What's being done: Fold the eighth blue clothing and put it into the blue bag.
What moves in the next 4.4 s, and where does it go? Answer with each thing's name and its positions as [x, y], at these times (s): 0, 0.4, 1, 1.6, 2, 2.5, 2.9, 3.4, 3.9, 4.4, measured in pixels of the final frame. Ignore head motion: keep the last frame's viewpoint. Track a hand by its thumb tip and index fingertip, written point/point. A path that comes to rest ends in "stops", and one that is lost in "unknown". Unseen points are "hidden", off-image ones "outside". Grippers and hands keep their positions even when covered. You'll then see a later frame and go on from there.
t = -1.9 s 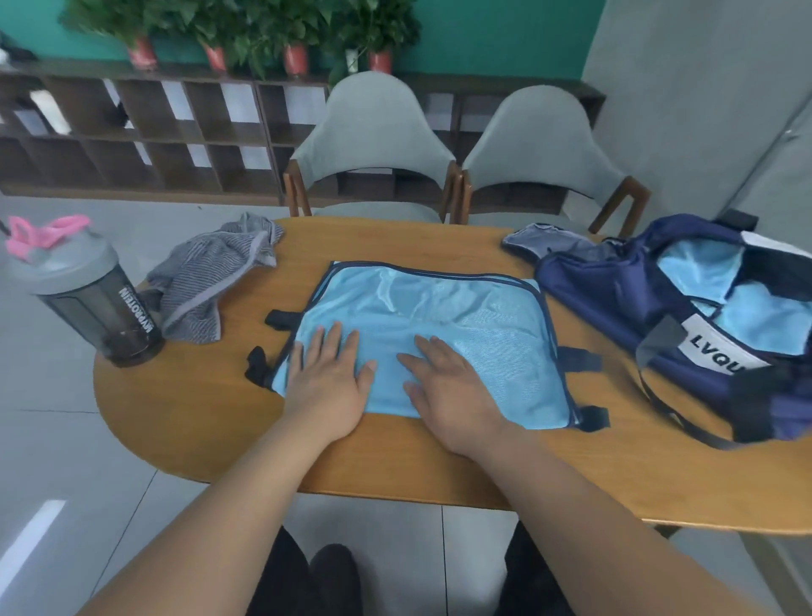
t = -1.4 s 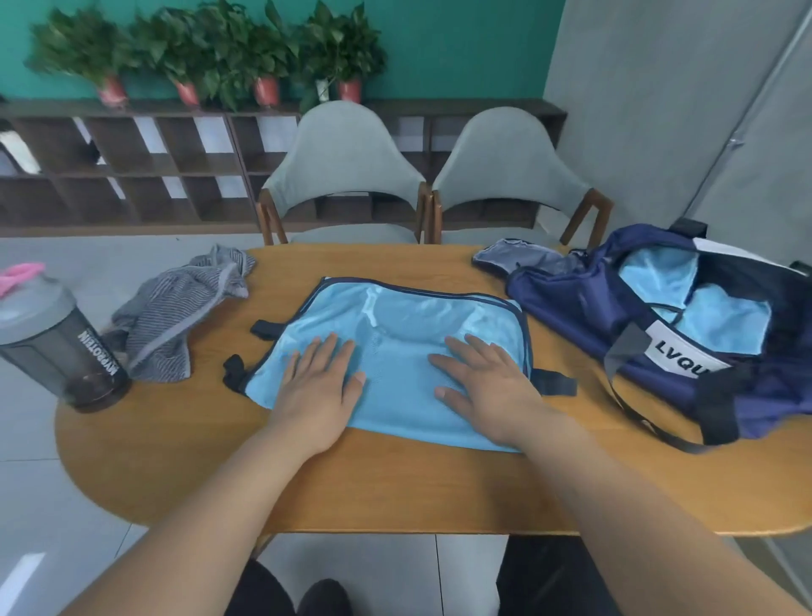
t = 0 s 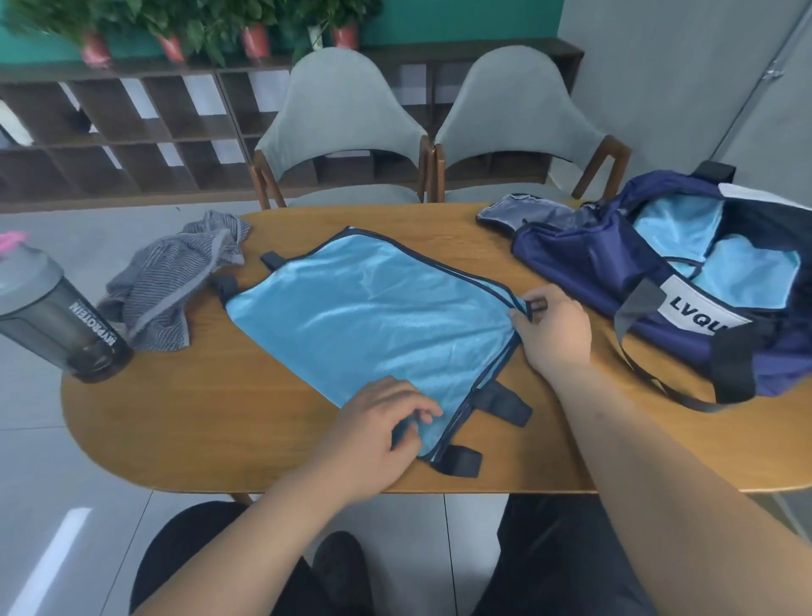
light blue vest with black trim: [378, 328] [383, 328] [382, 325] [403, 318] [409, 329] [445, 357] [406, 350] [395, 353] [393, 341] [394, 344]
left hand: [406, 424]/[434, 412] [440, 464]/[452, 437] [441, 443]/[445, 424] [447, 411]/[452, 398] [465, 438]/[472, 421] [434, 359]/[427, 336] [315, 329]/[314, 317] [296, 339]/[286, 322] [286, 315]/[273, 313] [337, 353]/[310, 321]
right hand: [511, 311]/[522, 299] [525, 310]/[537, 292] [523, 303]/[530, 302] [550, 302]/[558, 293] [562, 322]/[570, 310] [540, 229]/[540, 228] [435, 239]/[433, 240] [430, 248]/[430, 249] [403, 300]/[403, 282] [369, 321]/[395, 306]

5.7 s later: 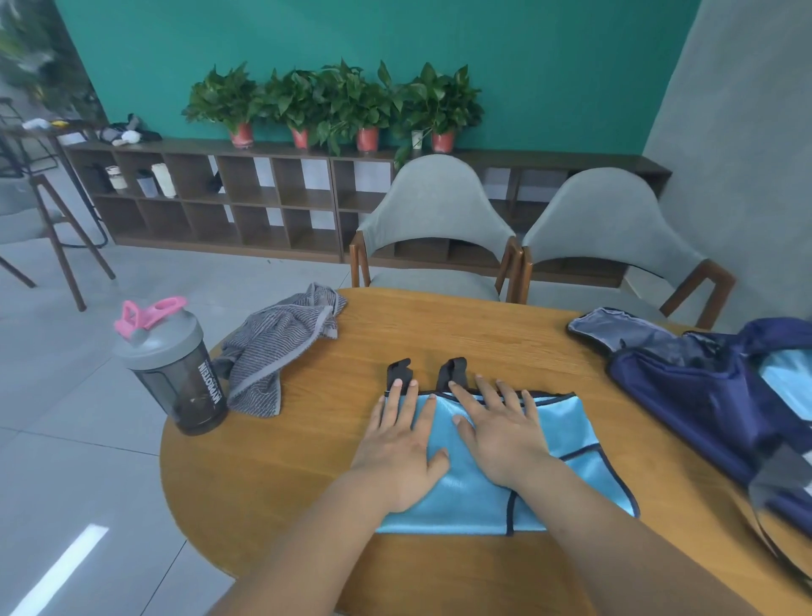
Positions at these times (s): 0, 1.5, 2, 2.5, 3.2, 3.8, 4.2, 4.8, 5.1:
light blue vest with black trim: [488, 464] [491, 459] [489, 462] [504, 463] [492, 457] [479, 452] [457, 442] [470, 445] [469, 448]
left hand: [444, 444]/[432, 389] [473, 446]/[453, 391] [478, 492]/[451, 415] [444, 421]/[423, 390] [443, 425]/[404, 383] [473, 460]/[448, 401] [557, 519]/[540, 446] [593, 585]/[586, 537] [568, 591]/[573, 569]
right hand: [460, 412]/[454, 380] [506, 429]/[507, 388] [526, 453]/[530, 412] [574, 426]/[572, 404] [562, 406]/[578, 405] [546, 442]/[541, 407] [568, 429]/[567, 415] [559, 433]/[563, 420] [557, 435]/[563, 416]

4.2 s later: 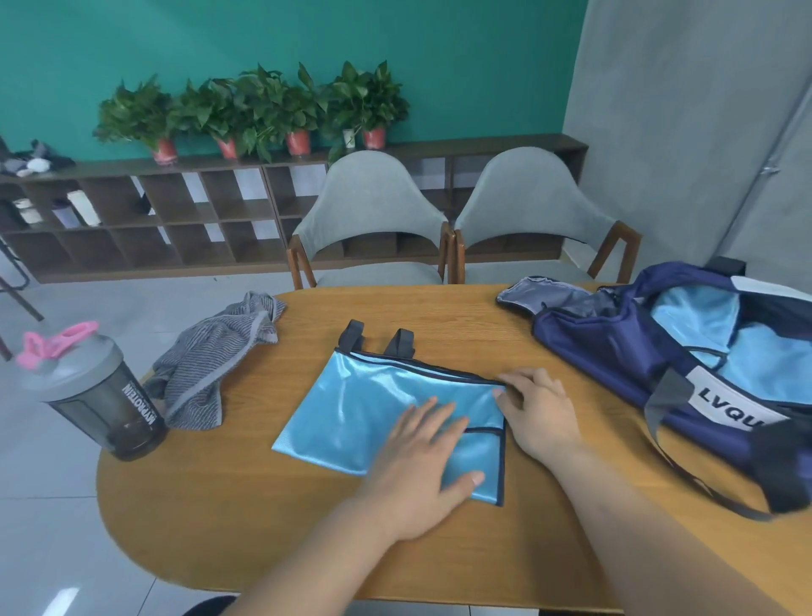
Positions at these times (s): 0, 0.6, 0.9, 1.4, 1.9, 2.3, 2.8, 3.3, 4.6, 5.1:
light blue vest with black trim: [396, 419] [406, 419] [407, 422] [410, 422] [438, 428] [408, 412] [401, 441] [417, 419] [414, 404] [410, 405]
left hand: [483, 468]/[467, 408] [518, 519]/[511, 480] [501, 530]/[504, 510] [477, 549]/[488, 532] [528, 509]/[548, 502] [476, 439]/[494, 434] [349, 453]/[359, 446] [346, 456]/[353, 440] [402, 391]/[385, 363] [392, 392]/[370, 357]
right hand: [497, 390]/[497, 378] [490, 395]/[492, 382] [488, 397]/[493, 379] [493, 399]/[501, 381] [526, 393]/[533, 385] [490, 337]/[498, 329] [389, 362]/[401, 358] [389, 406]/[381, 376] [431, 424]/[432, 384] [433, 427]/[432, 385]

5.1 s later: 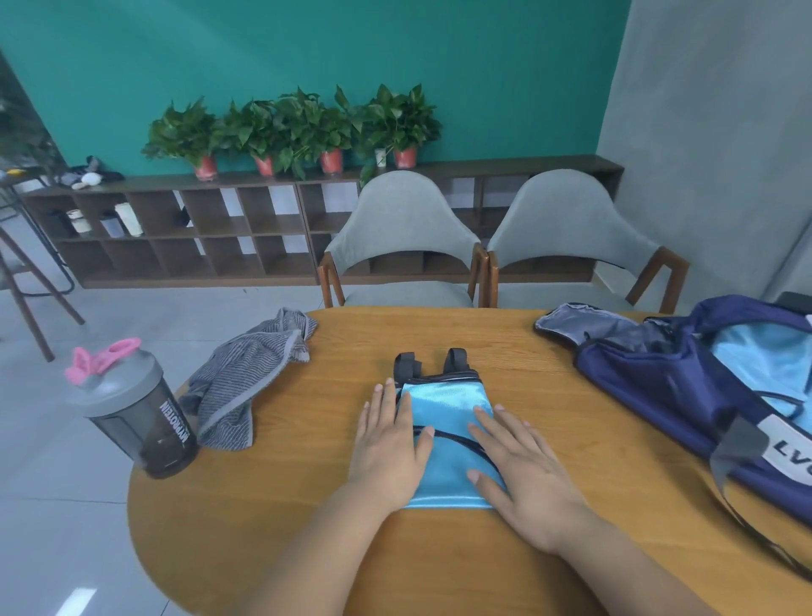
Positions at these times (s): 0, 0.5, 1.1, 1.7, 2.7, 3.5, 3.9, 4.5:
light blue vest with black trim: [447, 438] [443, 444] [444, 435] [448, 433] [445, 455] [461, 453] [457, 448] [467, 459]
left hand: [428, 423]/[404, 383] [397, 470]/[411, 442] [413, 488]/[423, 465] [415, 476]/[411, 458] [403, 425]/[405, 431] [450, 459]/[437, 410] [445, 447]/[433, 397] [427, 437]/[413, 398]
right hand: [473, 466]/[471, 418] [487, 510]/[483, 462] [499, 483]/[494, 476] [511, 480]/[501, 459] [477, 420]/[471, 423] [484, 418]/[484, 390] [475, 417]/[480, 382] [461, 422]/[477, 425]

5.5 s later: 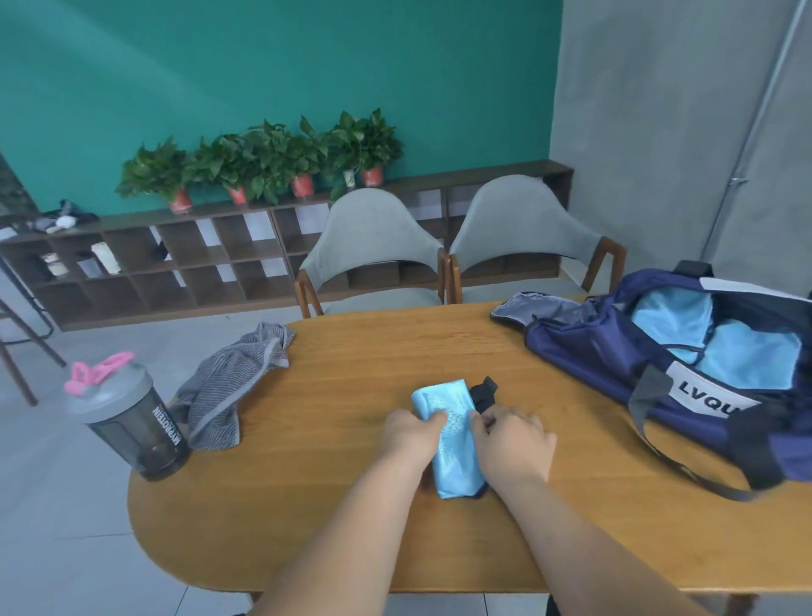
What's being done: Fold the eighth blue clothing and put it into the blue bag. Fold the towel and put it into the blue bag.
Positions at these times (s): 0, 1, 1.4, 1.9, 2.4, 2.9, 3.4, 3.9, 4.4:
light blue vest with black trim: [453, 437] [718, 393] outside outside [793, 313] [767, 317] [760, 330] [760, 330] hidden
left hand: [443, 411]/[430, 429] [606, 316]/[582, 314] [726, 336]/[702, 300] [747, 342]/[734, 312] [734, 355]/[722, 330] [709, 347]/[709, 331] [660, 333]/[655, 308] [496, 372]/[494, 337] [344, 414]/[340, 376]
right hand: [477, 409]/[483, 426] [658, 330]/[658, 316] [789, 316]/[800, 292] [795, 337]/outside [779, 357]/[782, 330] [718, 347]/[734, 320] [691, 333]/[708, 305] [528, 358]/[533, 326] [394, 405]/[392, 372]

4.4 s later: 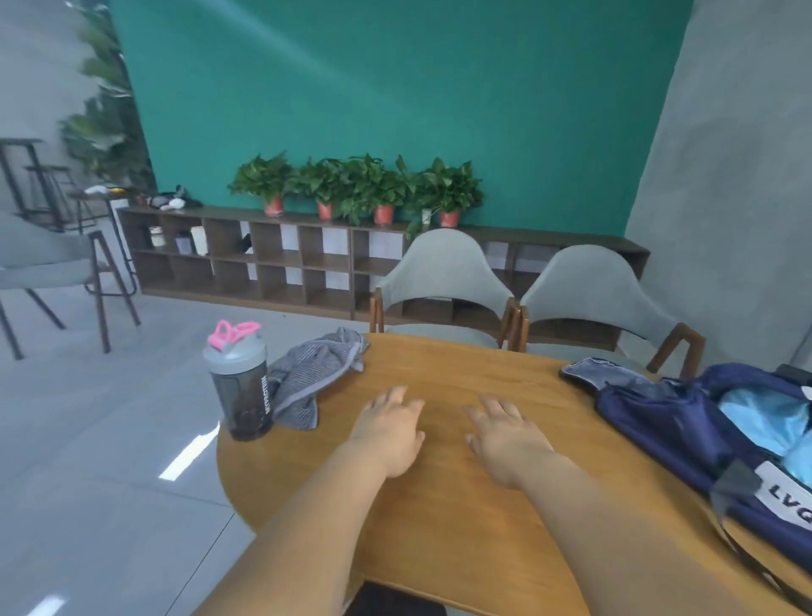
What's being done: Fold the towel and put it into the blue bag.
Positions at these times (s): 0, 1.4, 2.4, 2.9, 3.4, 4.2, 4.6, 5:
gray striped towel: [311, 371] [370, 392] [417, 419] [462, 368] [492, 316] [496, 412] [488, 439] [479, 400]
left hand: [423, 426]/[422, 392] [367, 416]/[355, 385] [411, 423]/[404, 412] [417, 311]/[412, 302] [407, 223]/[411, 230] [505, 342]/[500, 345] [442, 382]/[436, 383] [422, 284]/[416, 289]
right hand: [467, 430]/[467, 401] [391, 424]/[395, 416] [463, 426]/[477, 430] [564, 325]/[546, 307] [665, 228]/[643, 205] [539, 319]/[547, 317] [583, 380]/[574, 392] [594, 344]/[601, 333]

